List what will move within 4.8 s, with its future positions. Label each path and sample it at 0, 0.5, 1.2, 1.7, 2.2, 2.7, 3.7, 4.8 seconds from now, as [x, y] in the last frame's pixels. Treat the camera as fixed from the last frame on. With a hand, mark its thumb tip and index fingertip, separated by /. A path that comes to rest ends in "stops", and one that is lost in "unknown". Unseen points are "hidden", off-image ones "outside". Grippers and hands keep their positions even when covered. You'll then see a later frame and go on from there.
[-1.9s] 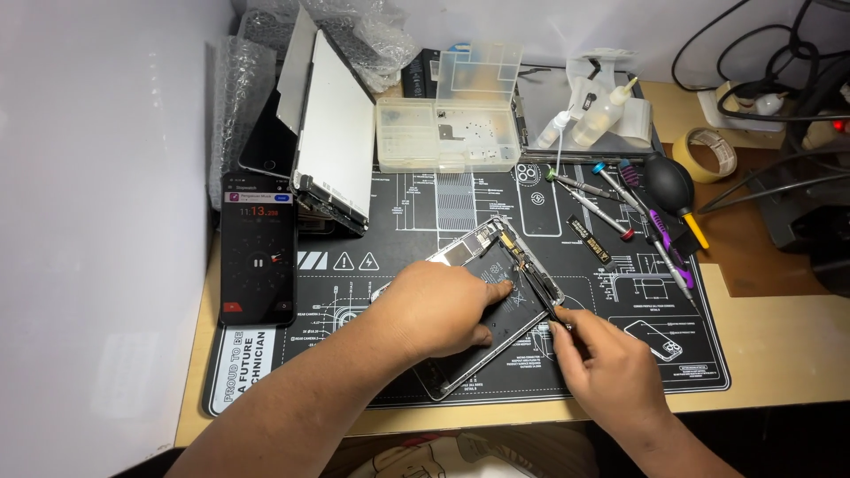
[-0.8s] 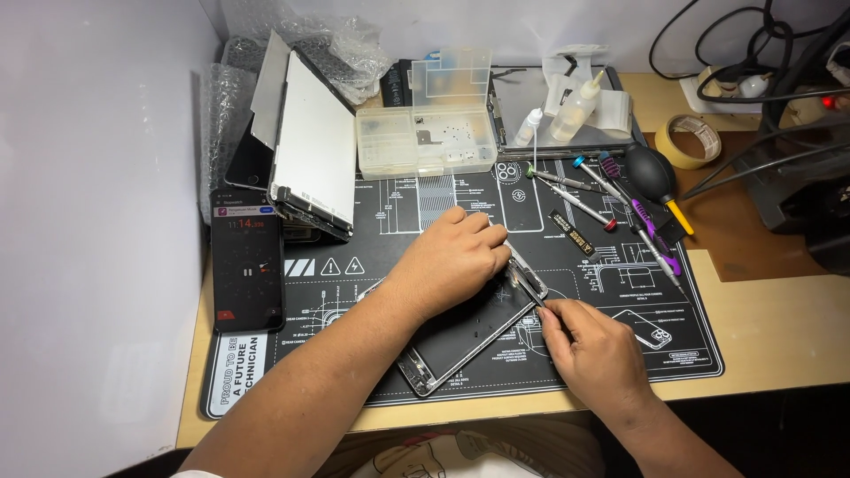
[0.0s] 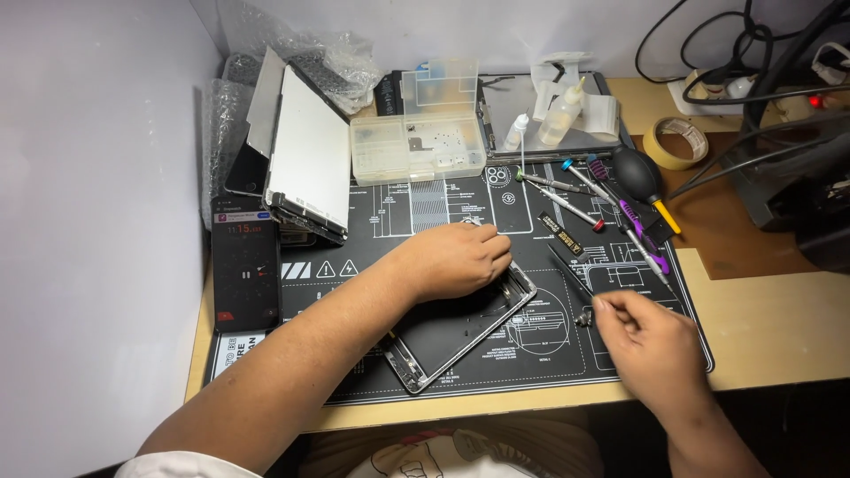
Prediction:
black tweezers: [575, 279] [560, 270] [564, 271] [567, 271] [565, 273] [611, 266] [624, 262] [549, 297]
left hand: [498, 262]/[487, 262] [499, 255]/[493, 252] [499, 252]/[493, 252] [499, 251]/[493, 253] [489, 255]/[489, 255] [480, 256]/[480, 256] [506, 256]/[497, 256] [504, 257]/[498, 258]
right hand: [603, 309]/[599, 309] [584, 288]/[581, 292] [590, 292]/[585, 295] [595, 295]/[592, 296] [588, 301]/[588, 297] [621, 284]/[605, 279] [589, 258]/[577, 254] [528, 282]/[528, 281]

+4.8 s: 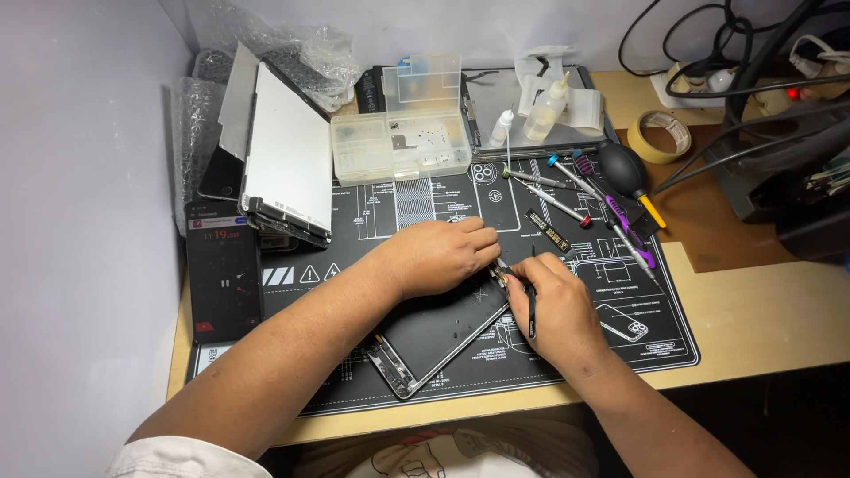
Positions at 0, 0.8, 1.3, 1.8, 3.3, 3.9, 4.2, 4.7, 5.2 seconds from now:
opened tablet chassis: [432, 313] [432, 311] [431, 311] [429, 313] [425, 308] [400, 292] [400, 290] [429, 330] [431, 327]
black tweezers: [533, 295] [535, 293] [557, 279] [549, 225] [497, 251] [501, 304] [540, 254] [528, 263] [536, 328]
left hand: [486, 255]/[480, 256] [471, 280]/[469, 278] [461, 284]/[459, 284] [456, 286]/[468, 268] [440, 402]/[409, 364] [339, 347]/[328, 280] [363, 340]/[307, 285] [370, 326]/[361, 266] [390, 324]/[366, 274]
right hand: [511, 280]/[512, 278] [510, 279]/[510, 277] [530, 264]/[518, 249] [513, 236]/[507, 225] [504, 266]/[496, 257] [488, 314]/[485, 326] [550, 266]/[537, 252] [537, 274]/[522, 264] [562, 344]/[545, 323]

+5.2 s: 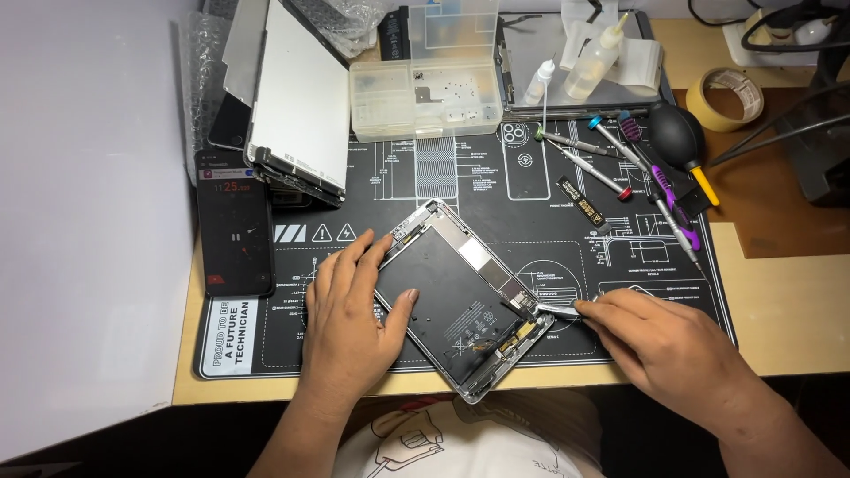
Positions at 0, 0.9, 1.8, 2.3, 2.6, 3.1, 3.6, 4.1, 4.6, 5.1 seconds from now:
opened tablet chassis: [454, 300] [458, 286] [458, 288] [458, 289] [457, 289] [457, 289] [460, 283] [457, 305] [428, 292] [433, 293]
black tweezers: [568, 311] [573, 311] [574, 319] [569, 319] [568, 320] [569, 320] [580, 268] [533, 222] [520, 246] [520, 246]
small white dropper bottle: [538, 82] [538, 82] [538, 82] [538, 82] [538, 82] [538, 82] [538, 82] [538, 82] [546, 88] [543, 226]
left hand: [411, 294]/[388, 240] [506, 336]/[521, 318] [486, 334]/[514, 317] [486, 337]/[515, 318] [486, 338]/[514, 319] [484, 337]/[514, 319] [505, 329]/[508, 297] [488, 419]/[472, 385] [408, 398]/[406, 375] [376, 311]/[367, 293]
right hand: [596, 329]/[579, 306] [594, 326]/[581, 305] [598, 343]/[583, 316] [600, 350]/[583, 318] [595, 354]/[577, 319] [591, 351]/[577, 323] [589, 279]/[581, 257] [542, 232]/[545, 222] [531, 100]/[565, 66] [534, 235]/[525, 217]

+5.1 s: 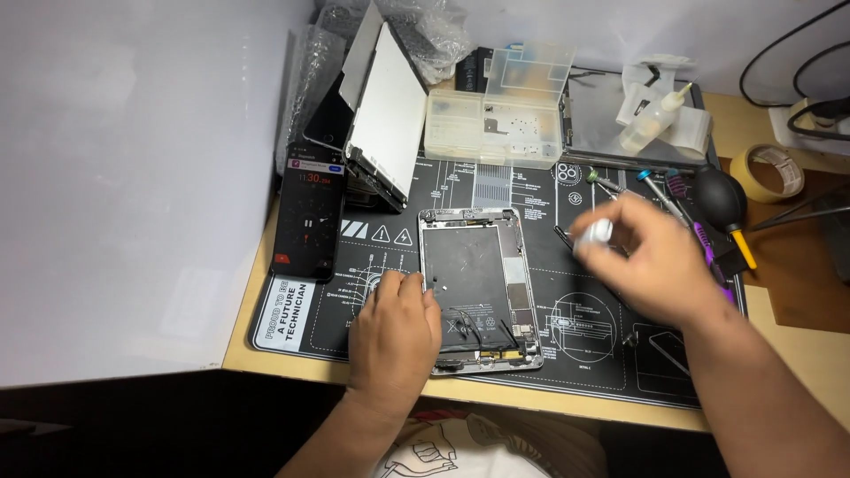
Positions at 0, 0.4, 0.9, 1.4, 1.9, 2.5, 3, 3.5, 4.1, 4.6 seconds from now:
opened tablet chassis: [478, 291] [474, 284] [474, 269] stops
small white dropper bottle: [596, 238] [569, 331] [531, 315] [518, 304] [516, 286] [529, 268] [540, 250] [545, 238] [550, 230] [545, 239]
left hand: [428, 296]/[420, 280] [424, 269]/[423, 252] [423, 251]/[436, 236] [419, 257]/[435, 237] stops
right hand: [585, 247]/[577, 231] [560, 344]/[547, 319] [535, 325]/[522, 304] [525, 314]/[516, 305] [526, 290]/[516, 283] [539, 271]/[529, 260] [553, 253]/[542, 244] [559, 246]/[551, 235] [565, 237]/[556, 224] [561, 246]/[551, 235]

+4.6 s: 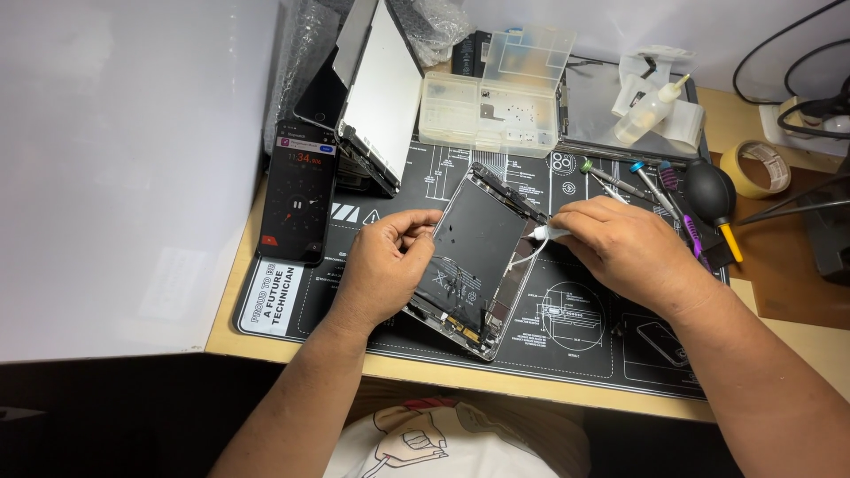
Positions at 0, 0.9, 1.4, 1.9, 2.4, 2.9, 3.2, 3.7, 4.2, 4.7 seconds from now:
opened tablet chassis: [478, 263] [476, 264] [475, 264] [475, 264] [476, 265] [481, 271] [479, 270] [479, 260] [483, 248] [488, 248]
small white dropper bottle: [552, 232] [524, 276] [521, 283] [526, 273] [600, 238] [654, 146] [602, 116] stops
right hand: [566, 240]/[557, 229] [540, 276]/[529, 272] [537, 283]/[524, 278] [538, 274]/[532, 270] [605, 252]/[586, 218] [640, 150]/[659, 137] [593, 123]/[612, 109] [632, 199]/[630, 184] [597, 252]/[611, 249] [623, 159]/[687, 114]

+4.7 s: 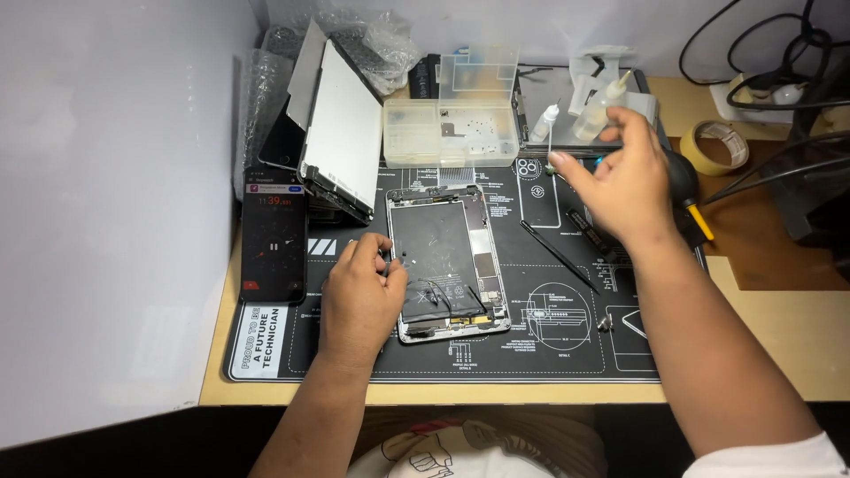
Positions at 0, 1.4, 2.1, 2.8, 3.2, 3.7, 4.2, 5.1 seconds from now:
small white dropper bottle: [543, 125] [537, 316] [539, 315] [547, 264] [562, 130] [552, 127] stops
flat black and gold pry tool: [588, 232] [588, 232] [588, 232] [588, 232] [588, 232] [588, 232] [571, 224] [500, 307]
right hand: [560, 162]/[611, 113] [535, 329]/[532, 311] [535, 328]/[534, 312] [547, 281]/[534, 235] [552, 135]/[569, 121] [566, 154]/[584, 130] [592, 235]/[596, 203] [537, 295]/[526, 293]

